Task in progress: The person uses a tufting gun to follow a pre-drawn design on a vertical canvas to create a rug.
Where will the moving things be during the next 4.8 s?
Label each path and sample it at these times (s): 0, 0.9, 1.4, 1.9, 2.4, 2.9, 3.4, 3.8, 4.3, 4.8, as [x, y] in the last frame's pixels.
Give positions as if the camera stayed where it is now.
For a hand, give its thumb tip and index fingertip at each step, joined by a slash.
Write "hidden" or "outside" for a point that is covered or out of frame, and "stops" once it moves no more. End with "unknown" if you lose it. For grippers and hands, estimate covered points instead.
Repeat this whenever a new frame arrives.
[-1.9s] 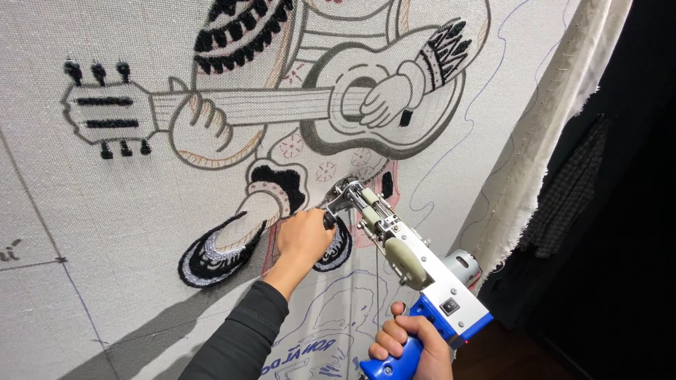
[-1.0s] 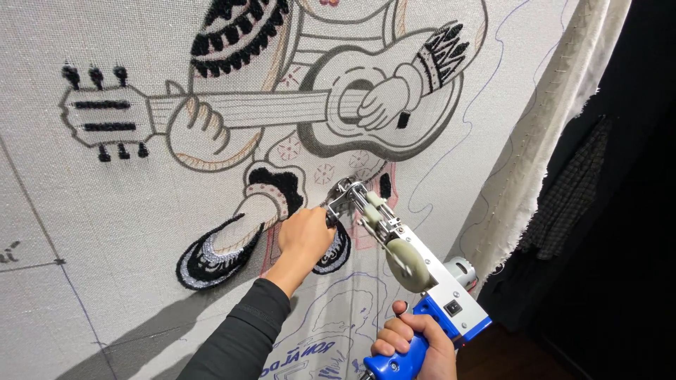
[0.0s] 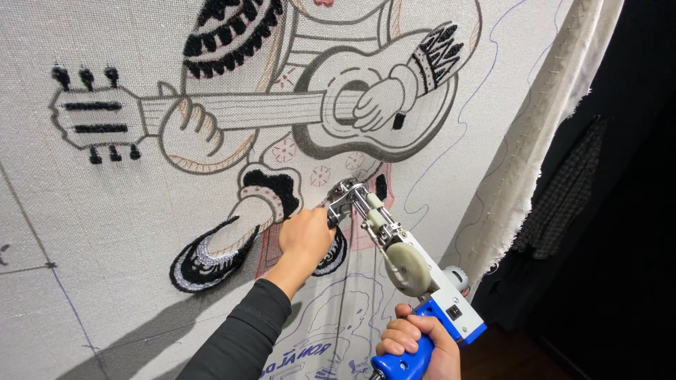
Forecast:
blue and silver tufting gun: [420, 274] [460, 295] [465, 291] [461, 286] [460, 283] [456, 281] [457, 281] [441, 271] [416, 263] [423, 264]
left hand: [331, 228]/[321, 226] [396, 260]/[393, 253] [399, 265]/[395, 260] [398, 266]/[392, 268] [398, 268]/[392, 266] [396, 265]/[390, 262] [397, 266]/[391, 263] [383, 251]/[378, 251] [349, 237]/[335, 243] [350, 229]/[339, 237]
right hand: [415, 319]/[406, 310] [476, 375]/[447, 342] [479, 367]/[453, 341] [476, 366]/[450, 336] [473, 362]/[449, 335] [467, 359]/[443, 333] [467, 358]/[445, 335] [439, 338]/[422, 316] [400, 323]/[396, 307] [407, 325]/[404, 310]

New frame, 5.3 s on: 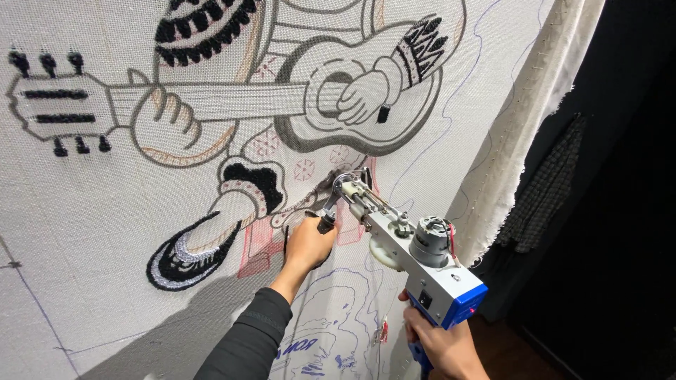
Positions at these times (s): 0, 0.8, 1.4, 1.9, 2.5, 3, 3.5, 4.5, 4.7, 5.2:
blue and silver tufting gun: [409, 258] [411, 242] [412, 235] [416, 240] [425, 238] [422, 240] [419, 245] stops
left hand: [339, 224]/[330, 233] [346, 221]/[337, 231] [347, 219]/[341, 230] [348, 221]/[342, 224] [352, 219]/[352, 226] [344, 220]/[353, 228] [350, 224]/[344, 231] [348, 227]/[346, 232] [351, 227]/[343, 235] [348, 229]/[346, 238]
right hand: [408, 311]/[405, 302] [435, 306]/[437, 292] [453, 285]/[445, 244] [465, 279]/[452, 241] [483, 256]/[463, 221] [488, 252]/[464, 226] [487, 252]/[462, 226] [485, 249]/[462, 225] [486, 249]/[461, 225] [481, 252]/[456, 224]

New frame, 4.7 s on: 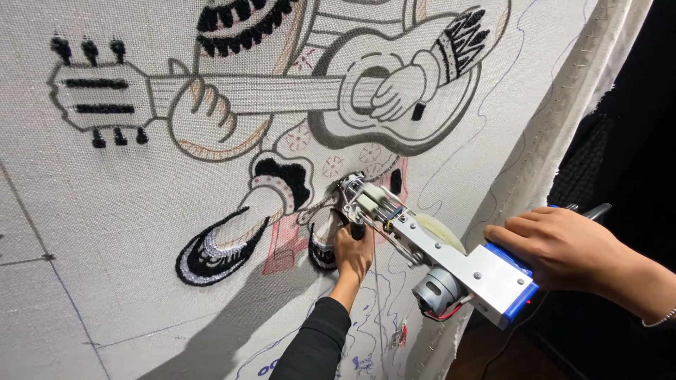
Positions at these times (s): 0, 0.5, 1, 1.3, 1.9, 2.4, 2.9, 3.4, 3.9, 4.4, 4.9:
blue and silver tufting gun: [437, 250] [433, 251] [431, 254] [431, 254] [430, 255] [429, 255] [433, 258] [428, 259] [426, 259] [421, 256] [411, 256]
left hand: [366, 229]/[357, 237] [363, 231]/[360, 240] [361, 236]/[356, 241] [358, 238]/[364, 251] [355, 248]/[349, 251] [340, 238]/[356, 234] [348, 243]/[356, 245] [333, 245]/[343, 245] [346, 246]/[346, 253] [344, 247]/[337, 251] [335, 248]/[328, 253]
right hand: [511, 257]/[485, 231] [506, 260]/[479, 230] [504, 259]/[474, 228] [506, 258]/[474, 228] [506, 257]/[473, 228] [503, 257]/[469, 228] [508, 264]/[476, 233] [501, 267]/[469, 234] [491, 270]/[464, 238] [488, 270]/[461, 238] [479, 279]/[447, 239]

